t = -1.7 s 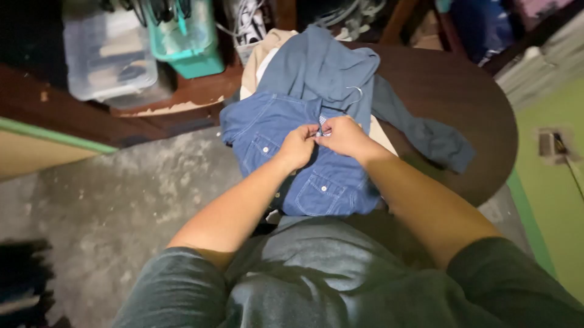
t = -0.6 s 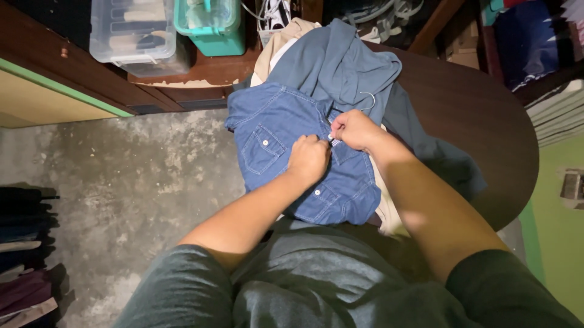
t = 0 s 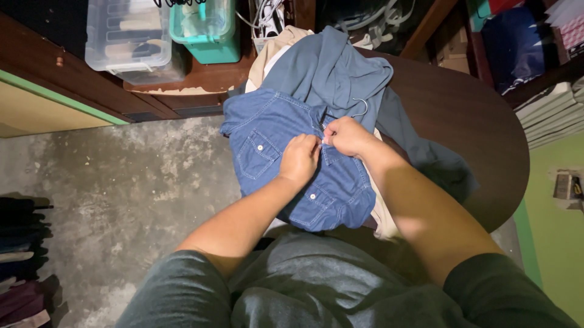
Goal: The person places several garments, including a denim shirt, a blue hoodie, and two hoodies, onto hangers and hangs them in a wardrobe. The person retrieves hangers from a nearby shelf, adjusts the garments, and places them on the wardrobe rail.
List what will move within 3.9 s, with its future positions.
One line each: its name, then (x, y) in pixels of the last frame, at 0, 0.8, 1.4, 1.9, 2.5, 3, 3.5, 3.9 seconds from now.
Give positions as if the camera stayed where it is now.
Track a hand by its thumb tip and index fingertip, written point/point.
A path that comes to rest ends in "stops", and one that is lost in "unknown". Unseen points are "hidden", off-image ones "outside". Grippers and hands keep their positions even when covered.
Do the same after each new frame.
blue denim shirt: (290, 164) (287, 167) (285, 167) (288, 169) (303, 167) (306, 178) (317, 282) outside
black wire hanger with silver hook: (345, 117) (344, 120) (341, 121) (344, 121) (349, 120) (365, 150) (422, 310) outside
left hand: (318, 146)/(316, 144) (319, 145)/(316, 144) (319, 151)/(312, 153) (320, 150)/(312, 151) (314, 115)/(311, 113) (349, 139)/(356, 128) (405, 304)/(425, 280) outside
right hand: (326, 141)/(326, 140) (324, 154)/(326, 144) (324, 149)/(326, 143) (327, 150)/(327, 145) (359, 147)/(367, 138) (370, 204)/(377, 200) outside outside

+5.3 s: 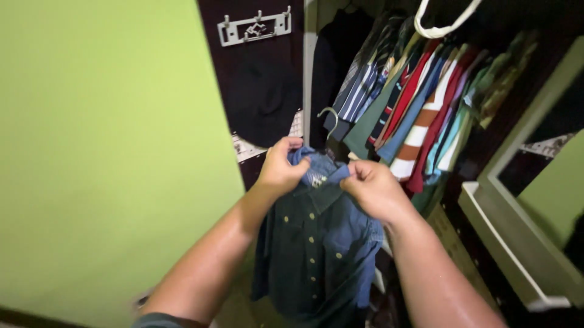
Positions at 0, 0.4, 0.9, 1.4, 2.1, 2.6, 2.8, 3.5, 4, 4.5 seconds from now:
blue denim shirt: (315, 237) (367, 170) (386, 121) (377, 116) (374, 107) (363, 112) (360, 110) (361, 91) (398, 70) (405, 81)
black wire hanger with silver hook: (327, 150) (377, 110) (410, 86) (403, 90) (392, 80) (375, 96) (380, 83) (430, 11) hidden hidden
bunch of plaid and striped shirts: (360, 82) (360, 82) (395, 63) (398, 50) (359, 60) (394, 48) (388, 31) (354, 52) stops
left hand: (309, 156)/(299, 139) (349, 106)/(352, 97) (406, 56)/(403, 41) (423, 57)/(414, 55) (371, 33)/(368, 37) (432, 55)/(437, 39) (419, 36)/(422, 38) (394, 38)/(394, 42) (415, 114)/(421, 97) (407, 84)/(407, 91)
right hand: (343, 183)/(341, 185) (387, 139)/(384, 137) (430, 113)/(425, 110) (420, 111)/(420, 113) (411, 98)/(411, 100) (397, 113)/(401, 112) (401, 99)/(402, 100) (422, 12)/(433, 19) (433, 28)/(444, 33) (443, 38)/(449, 39)

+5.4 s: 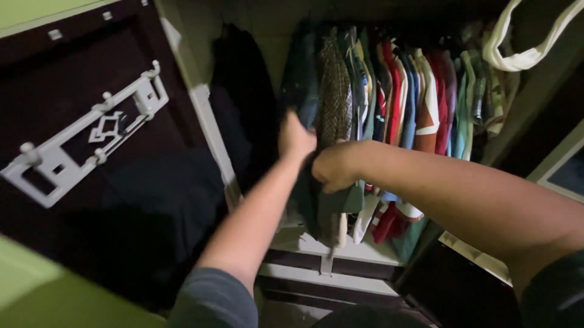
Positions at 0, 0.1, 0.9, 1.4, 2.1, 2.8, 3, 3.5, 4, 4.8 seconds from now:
blue denim shirt: (301, 109) (299, 130) hidden hidden hidden hidden hidden hidden hidden hidden
left hand: (314, 128)/(295, 110) (320, 186)/(308, 168) outside unknown
right hand: (327, 190)/(326, 183) (304, 205)/(304, 198) outside outside unknown

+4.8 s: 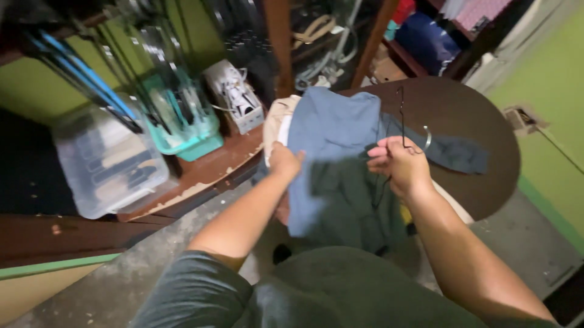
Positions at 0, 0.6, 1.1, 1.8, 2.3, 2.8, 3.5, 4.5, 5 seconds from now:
blue hoodie: (336, 164) (409, 185) (416, 212) (412, 197) outside outside outside outside outside
black wire hanger with silver hook: (401, 146) (468, 169) (473, 189) (481, 157) (340, 323) outside outside outside (217, 306)
left hand: (303, 152)/(281, 146) (452, 245)/(444, 238) (409, 156)/(401, 149) (364, 200)/(368, 177) outside outside outside outside outside
right hand: (393, 141)/(384, 143) (448, 159)/(434, 152) (473, 200)/(446, 190) (472, 150)/(478, 141) (338, 327)/(295, 292) outside outside outside (178, 315)/(180, 314)

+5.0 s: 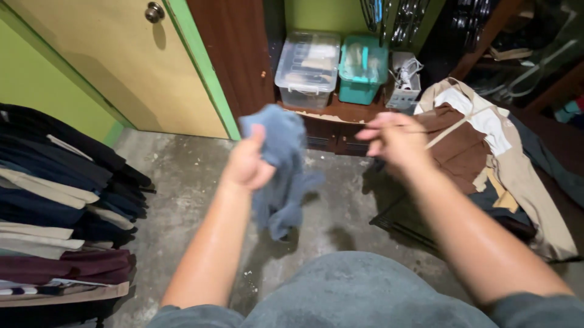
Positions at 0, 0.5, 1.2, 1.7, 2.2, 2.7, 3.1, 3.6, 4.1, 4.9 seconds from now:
blue hoodie: (281, 169) (306, 152) (307, 184) (341, 168) (367, 183) (373, 223) (438, 227) (516, 185) (490, 183) (556, 184)
black wire hanger with silver hook: (401, 130) (363, 129) (372, 153) (416, 115) (409, 132) (453, 145) (581, 198) outside (573, 210) outside
left hand: (258, 127)/(278, 121) (321, 149)/(320, 145) (288, 147)/(315, 145) (221, 124)/(273, 93) (327, 170)/(333, 144) (373, 197)/(379, 187) (396, 197)/(400, 193) (482, 139)/(493, 150) (469, 163)/(468, 163) (545, 122)/(537, 121)
right hand: (380, 119)/(374, 124) (334, 139)/(338, 132) (345, 153)/(346, 155) (397, 112)/(392, 122) (391, 119)/(385, 132) (431, 162)/(422, 173) (559, 175)/(540, 178) outside (567, 203)/(554, 207) outside

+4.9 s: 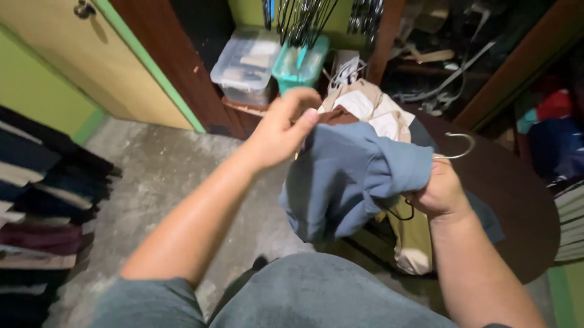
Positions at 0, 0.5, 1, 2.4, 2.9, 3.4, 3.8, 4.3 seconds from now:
blue hoodie: (347, 178) (330, 138) (276, 126) (266, 142) (242, 139) (207, 144) (240, 161) (282, 209)
black wire hanger with silver hook: (415, 164) (454, 147) (405, 141) (325, 61) (285, 38) (238, 89) (268, 105) (371, 192)
left hand: (312, 114)/(319, 113) (345, 32)/(325, 43) outside (279, 65)/(253, 63) (238, 47)/(217, 45) (203, 90)/(181, 79) (210, 105)/(189, 98) (248, 138)/(240, 102)
right hand: (411, 159)/(394, 150) (424, 147)/(415, 125) (370, 121)/(360, 100) (390, 163)/(394, 141) (294, 204)/(294, 180) (287, 154)/(276, 126) (318, 174)/(352, 161) (403, 248)/(425, 221)

